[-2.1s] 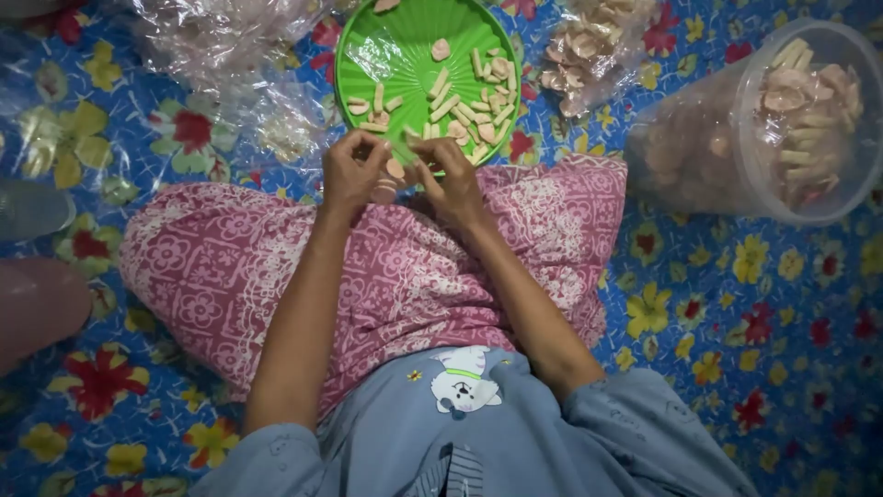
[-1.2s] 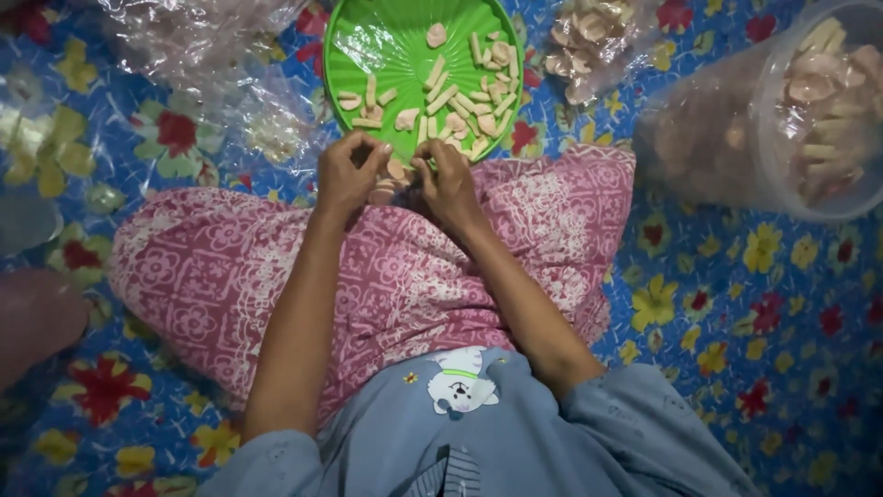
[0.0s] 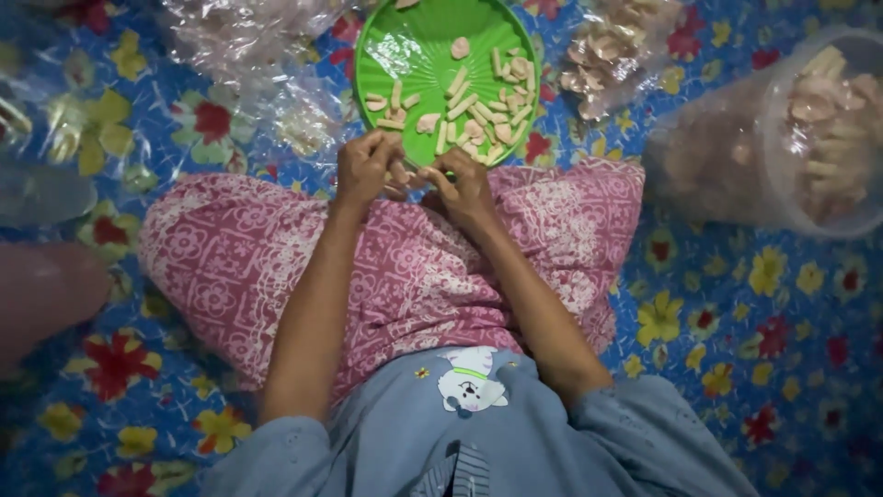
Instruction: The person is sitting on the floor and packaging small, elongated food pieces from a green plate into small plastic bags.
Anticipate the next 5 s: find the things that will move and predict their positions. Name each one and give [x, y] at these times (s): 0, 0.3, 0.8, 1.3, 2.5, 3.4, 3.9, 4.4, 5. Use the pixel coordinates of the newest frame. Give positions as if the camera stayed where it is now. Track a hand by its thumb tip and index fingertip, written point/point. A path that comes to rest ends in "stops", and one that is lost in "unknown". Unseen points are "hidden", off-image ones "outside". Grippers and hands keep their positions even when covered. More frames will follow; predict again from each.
small clear bag of round pink crackers: [403, 177] [453, 144] hidden hidden hidden hidden hidden hidden hidden
small clear plastic bag for cracker sticks: hidden hidden hidden [325, 143] [416, 174] [427, 190] [430, 178] [432, 170] [430, 150]
left hand: [398, 141]/[403, 156] [367, 117]/[379, 124] [218, 123]/[222, 118] [342, 165]/[335, 130] [409, 167]/[404, 145] [428, 172]/[425, 168] [422, 170]/[413, 174] [421, 158]/[422, 141] [430, 156]/[421, 138]
right hand: [424, 172]/[431, 175] [472, 145]/[467, 148] [663, 17]/[675, 10] [447, 147]/[445, 134] [426, 167]/[420, 160] [421, 187]/[429, 181] [439, 173]/[437, 176] [458, 174]/[450, 167] [468, 134]/[462, 119]

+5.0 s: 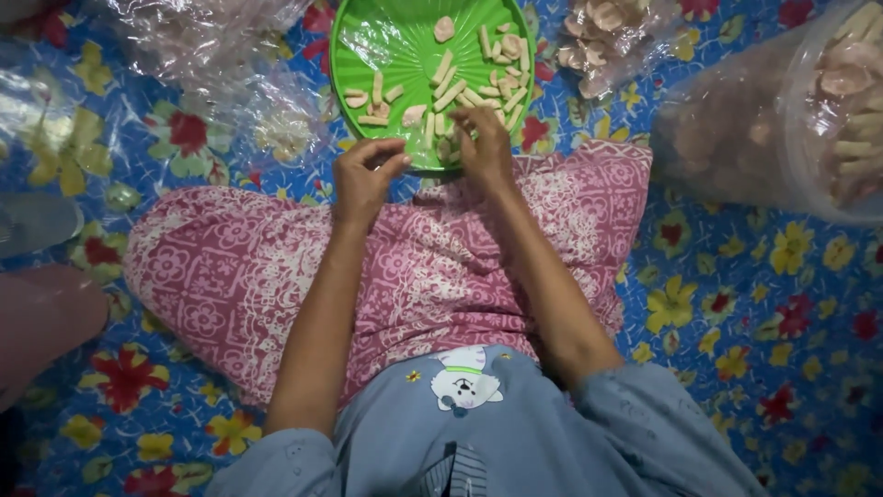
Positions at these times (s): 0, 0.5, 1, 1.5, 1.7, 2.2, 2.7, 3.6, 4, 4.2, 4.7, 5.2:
small clear plastic bag for cracker sticks: [413, 156] [400, 143] [416, 156] [423, 172] [424, 173] [427, 176] [427, 170] [427, 167] [426, 175] [427, 180] [403, 154] [399, 141]
few pale cracker sticks: [446, 81] [448, 70] [453, 144] [441, 155] [438, 160] [432, 165] [428, 160] [420, 158] hidden hidden hidden hidden
left hand: [414, 162]/[403, 144] [399, 150]/[395, 134] [411, 158]/[399, 139] [420, 174]/[410, 152] [420, 176]/[410, 157] [422, 180]/[414, 160] [427, 174]/[419, 146] [430, 174]/[424, 141] [422, 171]/[421, 151] [425, 178]/[421, 154] [399, 158]/[392, 132] [398, 142]/[385, 118]
right hand: [455, 131]/[448, 116] [456, 71]/[448, 65] [445, 150]/[447, 133] [446, 165]/[446, 151] [443, 170]/[442, 156] [441, 170]/[439, 158] [445, 161]/[442, 151] [431, 161]/[435, 148] [445, 157]/[442, 152] [436, 174]/[433, 167] [462, 108]/[456, 87] [455, 126]/[453, 116]

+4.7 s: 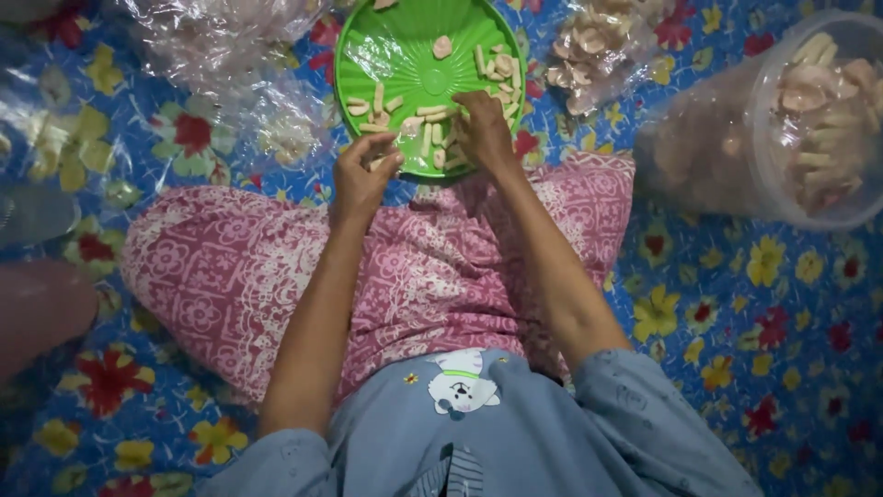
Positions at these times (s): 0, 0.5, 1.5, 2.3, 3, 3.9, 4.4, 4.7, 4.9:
small clear plastic bag for cracker sticks: [403, 155] [400, 142] [414, 166] [422, 177] [424, 173] [422, 183] [424, 180] [412, 157] [401, 153]
pale cracker sticks: [437, 112] [435, 124] [434, 161] [433, 169] [421, 162] hidden hidden hidden hidden
left hand: [399, 159]/[392, 134] [398, 144]/[387, 121] [414, 166]/[403, 137] [417, 176]/[411, 142] [418, 164]/[418, 151] [417, 166]/[413, 156] [426, 183]/[420, 156] [410, 158]/[404, 139] [402, 154]/[401, 138]
right hand: [457, 119]/[452, 99] [451, 133]/[450, 124] [442, 171]/[438, 163] [445, 174]/[438, 165] [424, 167]/[427, 163] [431, 190]/[421, 180] [442, 198]/[429, 179] [436, 143]/[426, 124] [439, 112]/[437, 94]

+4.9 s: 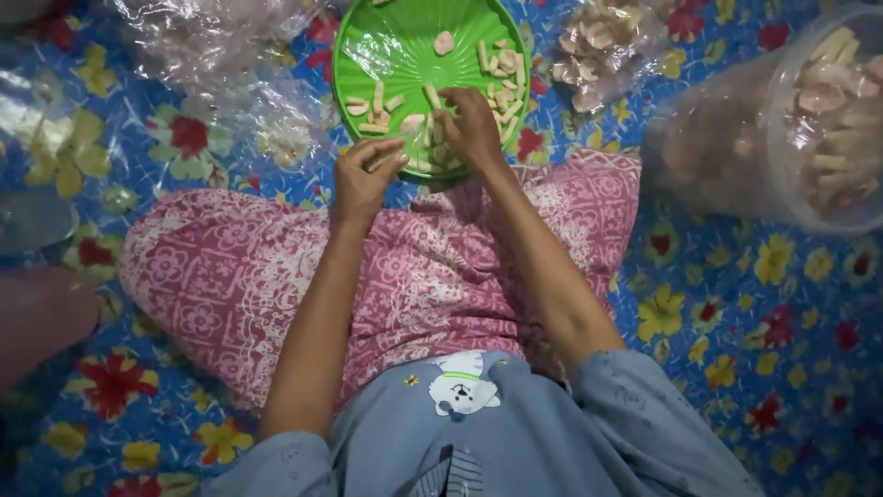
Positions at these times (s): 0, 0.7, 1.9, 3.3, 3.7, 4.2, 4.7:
small clear plastic bag for cracker sticks: [403, 157] [410, 158] [432, 184] [401, 159] [395, 161] [407, 170] [412, 171]
pale cracker stick: [433, 97] [436, 152] [430, 166] hidden hidden hidden hidden
pale cracker stick: [428, 128] [428, 128] [428, 128] [428, 128] [432, 128] [436, 153] [430, 156]
left hand: [404, 159]/[402, 142] [405, 155]/[398, 138] [432, 181]/[413, 141] [398, 149]/[396, 138] [396, 154]/[395, 148] [401, 160]/[395, 149] [411, 166]/[401, 151]
right hand: [442, 112]/[440, 93] [442, 162]/[437, 151] [442, 173]/[442, 161] [447, 123]/[447, 109] [433, 135]/[434, 116] [441, 166]/[453, 152] [438, 170]/[448, 158]

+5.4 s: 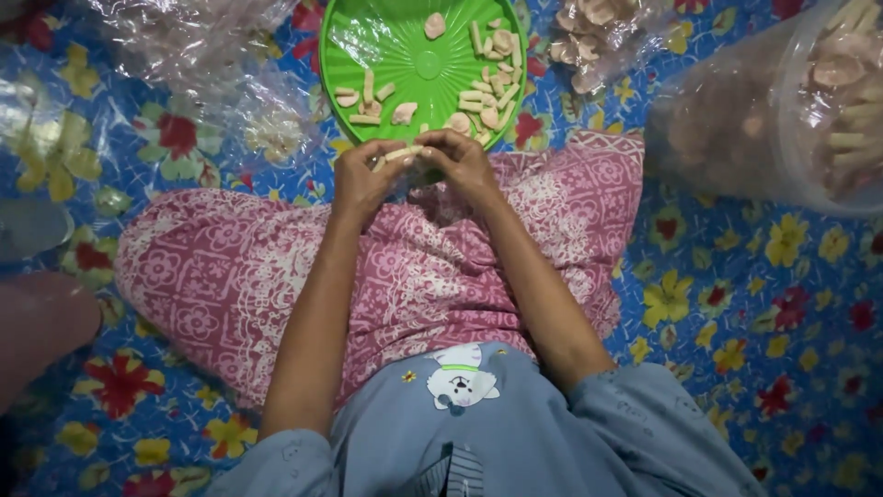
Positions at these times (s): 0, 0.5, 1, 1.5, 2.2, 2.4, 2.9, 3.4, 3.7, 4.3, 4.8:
small clear plastic bag for cracker sticks: [411, 170] [405, 170] [404, 176] [410, 191] [368, 167] [365, 159] [369, 155] [392, 170] [395, 176] [397, 182] [401, 182]
round pink cracker: [404, 113] [404, 113] [404, 113] [404, 113] [404, 113] [404, 113] [413, 126] [423, 140] [419, 145] [416, 154] [409, 162]
left hand: [410, 164]/[402, 146] [409, 150]/[405, 141] [409, 164]/[404, 153] [417, 181]/[413, 173] [374, 147]/[371, 136] [352, 130]/[353, 123] [365, 128]/[359, 118] [395, 147]/[391, 134] [397, 151]/[392, 140] [398, 162]/[393, 150] [407, 162]/[400, 149]
right hand: [418, 158]/[416, 143] [415, 159]/[417, 131] [418, 178]/[415, 143] [414, 201]/[414, 159] [426, 152]/[428, 134] [431, 124]/[421, 108] [410, 133]/[406, 119] [430, 154]/[429, 149] [431, 159]/[428, 160] [428, 170]/[426, 171] [424, 168]/[416, 164]

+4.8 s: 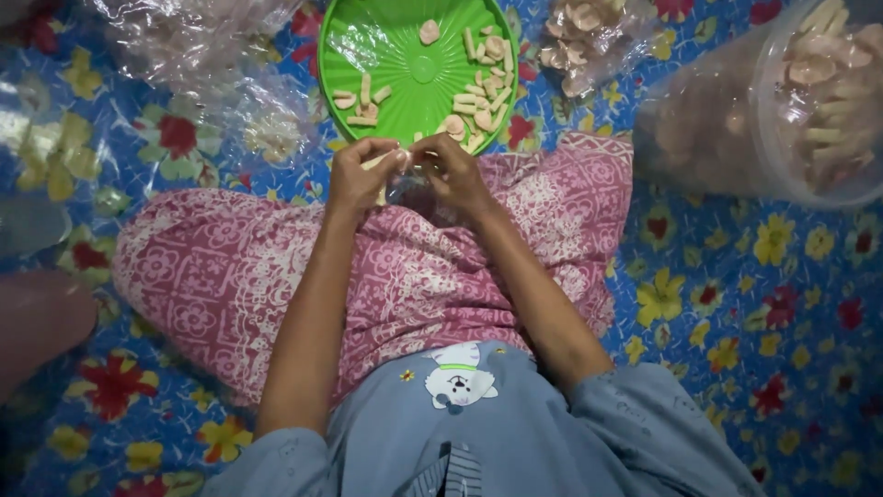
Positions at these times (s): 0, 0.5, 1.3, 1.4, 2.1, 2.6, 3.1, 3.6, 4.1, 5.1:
small clear plastic bag for cracker sticks: [396, 177] [396, 172] [403, 186] [402, 185] [404, 195] [404, 197] [405, 199] [771, 74] [707, 30] outside
left hand: [403, 157]/[395, 145] [399, 145]/[390, 132] [399, 154]/[398, 153] [398, 154]/[398, 151] [417, 174]/[405, 164] [412, 167]/[408, 163] [404, 156]/[405, 169] [418, 163]/[418, 161] [366, 155]/[370, 165] [281, 126]/[266, 99]
right hand: [419, 163]/[411, 157] [402, 167]/[407, 150] [415, 155]/[415, 153] [415, 158]/[416, 155] [416, 181]/[425, 152] [417, 178]/[421, 172] [431, 178]/[433, 181] [821, 138]/[838, 126] [749, 114]/[786, 103] [588, 300]/[575, 296]

